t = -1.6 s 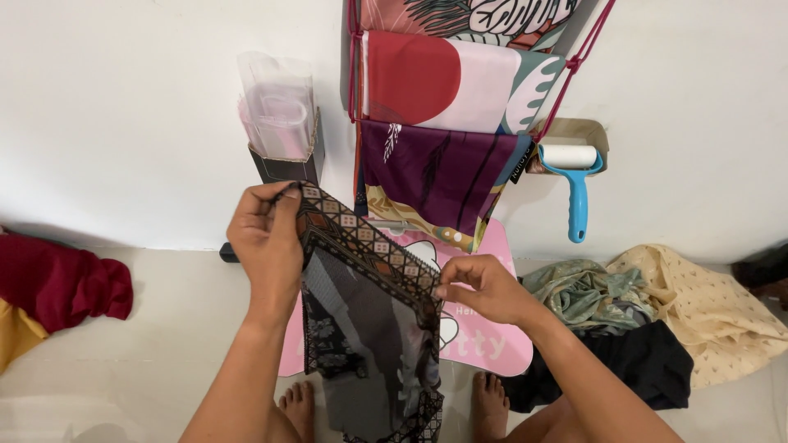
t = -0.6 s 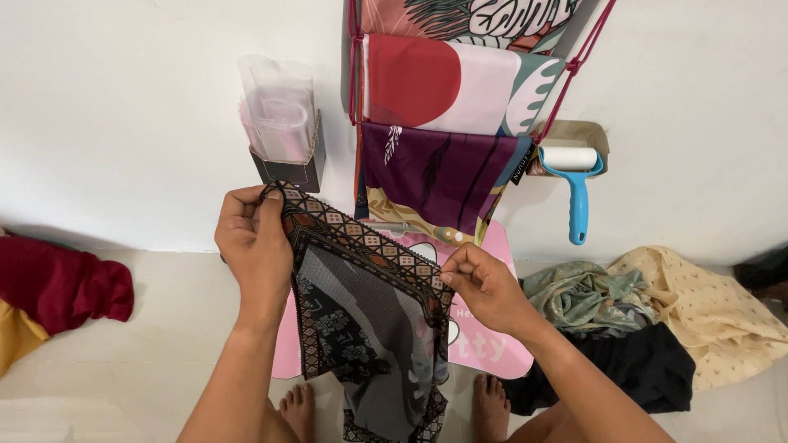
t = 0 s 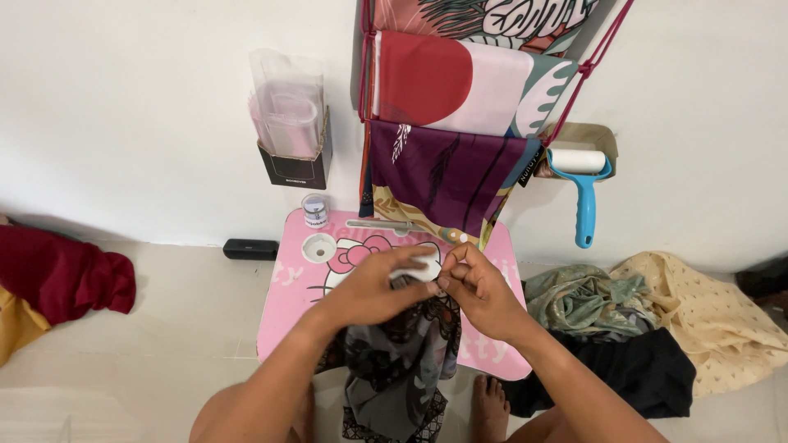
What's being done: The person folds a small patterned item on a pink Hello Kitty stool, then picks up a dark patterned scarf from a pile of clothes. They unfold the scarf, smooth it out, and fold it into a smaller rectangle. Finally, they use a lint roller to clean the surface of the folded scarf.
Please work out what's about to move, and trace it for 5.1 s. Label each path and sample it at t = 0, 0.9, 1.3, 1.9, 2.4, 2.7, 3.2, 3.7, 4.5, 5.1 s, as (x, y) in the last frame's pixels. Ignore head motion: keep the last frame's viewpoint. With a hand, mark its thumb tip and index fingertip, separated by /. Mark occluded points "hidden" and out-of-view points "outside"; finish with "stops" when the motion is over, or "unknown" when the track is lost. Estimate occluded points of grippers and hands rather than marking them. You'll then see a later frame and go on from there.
dark grey scarf with patterned border: (396, 359) (405, 320) (399, 320) (394, 339) (394, 340) (390, 339) (358, 312) (361, 313) (374, 312) (401, 357)
left hand: (427, 286)/(436, 255) (345, 216)/(348, 214) (361, 230)/(365, 227) (419, 263)/(425, 260) (409, 248)/(414, 244) (406, 245)/(409, 241) (280, 190)/(276, 185) (209, 187)/(210, 185) (265, 199)/(259, 195) (435, 301)/(437, 290)
right hand: (444, 278)/(445, 270) (477, 305)/(493, 297) (460, 321)/(482, 314) (429, 302)/(438, 294) (420, 311)/(419, 309) (410, 319)/(412, 322) (430, 338)/(451, 332) (493, 298)/(519, 305) (493, 272)/(492, 266) (439, 290)/(437, 282)

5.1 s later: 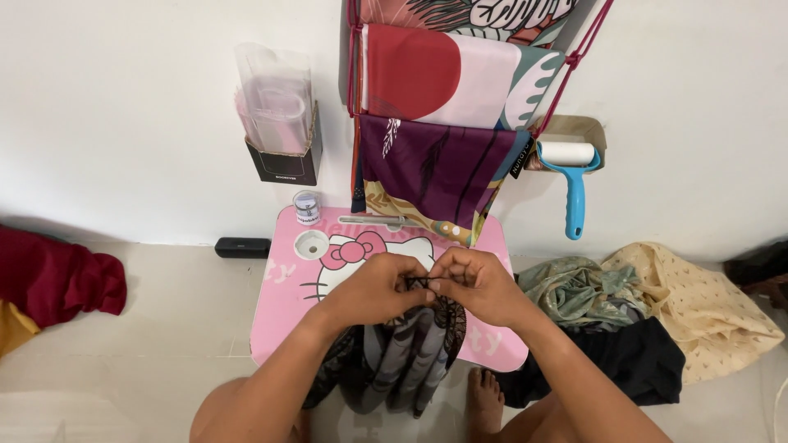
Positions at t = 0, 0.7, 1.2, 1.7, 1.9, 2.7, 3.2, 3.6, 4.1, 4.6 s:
dark grey scarf with patterned border: (394, 351) (391, 341) (383, 330) (365, 313) (364, 307) (366, 306) (375, 314) (372, 308) stops
left hand: (427, 295)/(429, 284) (415, 269)/(420, 271) (393, 238)/(395, 235) (316, 211)/(323, 212) (316, 212)/(323, 214) (313, 209)/(320, 211) (315, 211)/(323, 214) (308, 211)/(315, 213) stops
right hand: (431, 284)/(430, 276) (427, 298)/(432, 284) (416, 331)/(428, 325) (454, 317)/(479, 313) (449, 308)/(480, 306) (452, 297)/(474, 296) (462, 295)/(488, 293) (464, 290)/(479, 285) (465, 284)/(476, 275) (468, 273)/(477, 266)

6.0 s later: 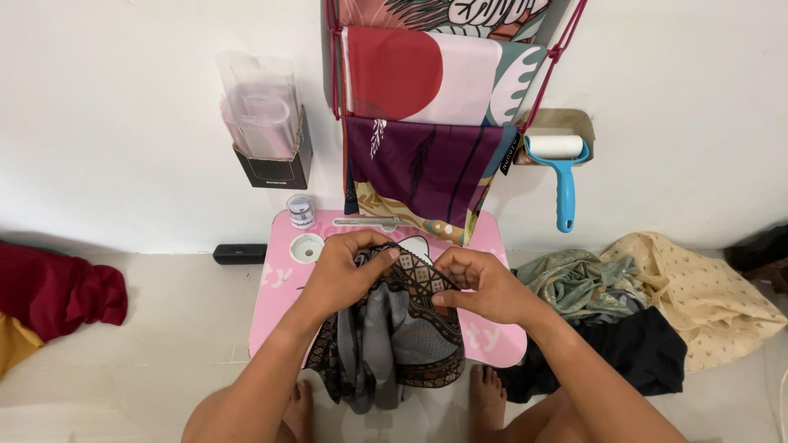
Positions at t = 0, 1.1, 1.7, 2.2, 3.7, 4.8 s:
dark grey scarf with patterned border: (388, 332) (361, 327) (353, 324) (355, 330) (348, 300) (368, 309)
left hand: (394, 252)/(399, 252) (367, 233)/(374, 234) (357, 227)/(363, 230) (371, 238)/(373, 242) (292, 215)/(299, 216) (316, 238)/(319, 236)
right hand: (431, 299)/(434, 283) (409, 329)/(418, 321) (383, 322)/(379, 318) (385, 312)/(389, 294) (450, 272)/(447, 256) (490, 268)/(491, 258)

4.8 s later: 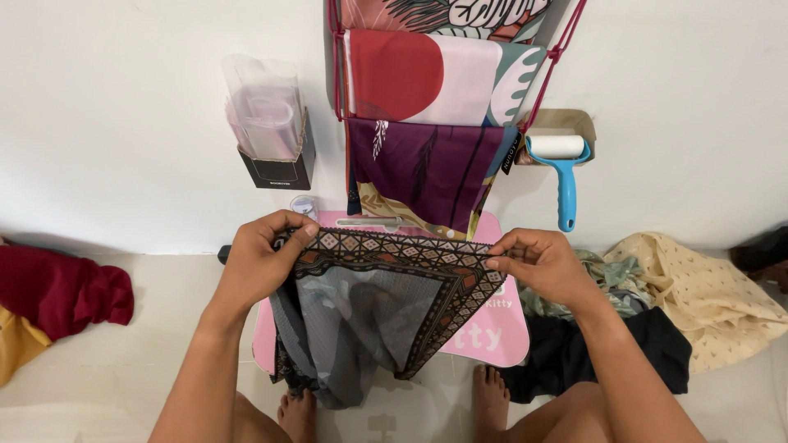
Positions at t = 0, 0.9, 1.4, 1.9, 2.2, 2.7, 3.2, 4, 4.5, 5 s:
dark grey scarf with patterned border: (369, 305) (376, 316) (376, 313) (378, 317) (380, 318) (382, 321) (381, 321) (392, 325) (391, 323) (388, 320)
left hand: (317, 235)/(321, 233) (335, 256)/(332, 252) (336, 245)/(336, 248) (340, 259)/(336, 255) (335, 250)/(336, 254) (340, 256)/(337, 264) (346, 256)/(342, 245) (365, 281)/(375, 252) (363, 282)/(370, 260) (358, 264)/(363, 253)
right hand: (490, 265)/(491, 256) (493, 262)/(500, 258) (495, 270)/(494, 257) (500, 271)/(503, 260) (499, 274)/(499, 261) (506, 271)/(516, 275) (505, 279)/(500, 270) (518, 276)/(509, 271) (517, 284)/(512, 269) (508, 286)/(504, 277)

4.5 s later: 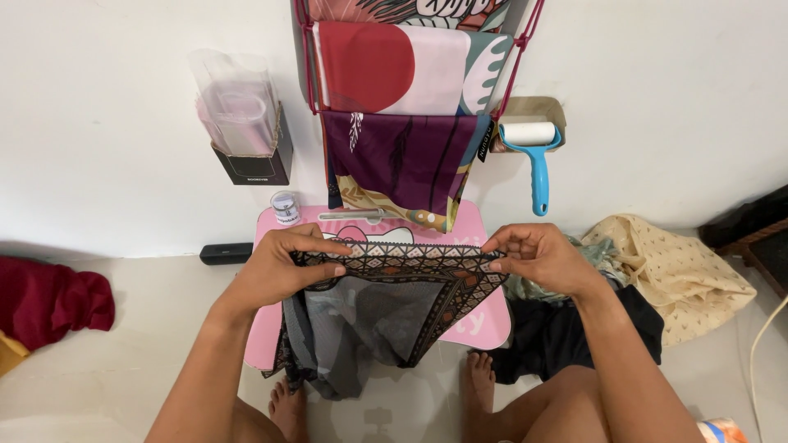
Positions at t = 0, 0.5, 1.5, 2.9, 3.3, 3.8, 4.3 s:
dark grey scarf with patterned border: (373, 313) (369, 310) (369, 306) (382, 357) (385, 345) (377, 341) (374, 341)
left hand: (344, 274)/(349, 252) (337, 257)/(342, 245) (331, 247)/(333, 241) (427, 318)/(426, 297) (415, 292)/(412, 287) (407, 277)/(406, 279) (409, 284)/(406, 286)
right hand: (494, 269)/(488, 254) (485, 271)/(480, 263) (478, 265)/(473, 265) (429, 300)/(421, 276) (422, 298)/(416, 272) (423, 280)/(421, 276) (423, 277)/(421, 271)

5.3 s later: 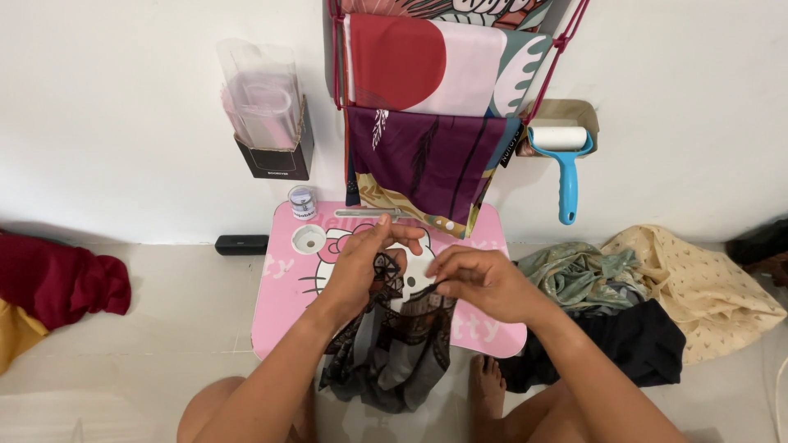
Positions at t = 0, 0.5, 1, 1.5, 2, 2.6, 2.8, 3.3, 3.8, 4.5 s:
dark grey scarf with patterned border: (392, 341) (389, 343) (393, 352) (404, 349) (408, 341) (403, 345) (402, 347) (400, 336) (404, 336) (405, 328)
left hand: (381, 217)/(417, 235) (412, 262)/(408, 226) (410, 299)/(433, 246) (423, 287)/(438, 259) (418, 263)/(429, 259) (375, 243)/(377, 235) (355, 228)/(357, 226) (249, 215)/(246, 212) (293, 230)/(287, 223) (417, 253)/(415, 250)
right hand: (438, 288)/(434, 286) (422, 293)/(423, 292) (434, 296)/(436, 300) (450, 286)/(451, 291) (452, 283)/(453, 289) (482, 256)/(476, 255) (495, 243)/(490, 240) (578, 223)/(579, 220) (554, 230)/(557, 225) (430, 251)/(430, 244)

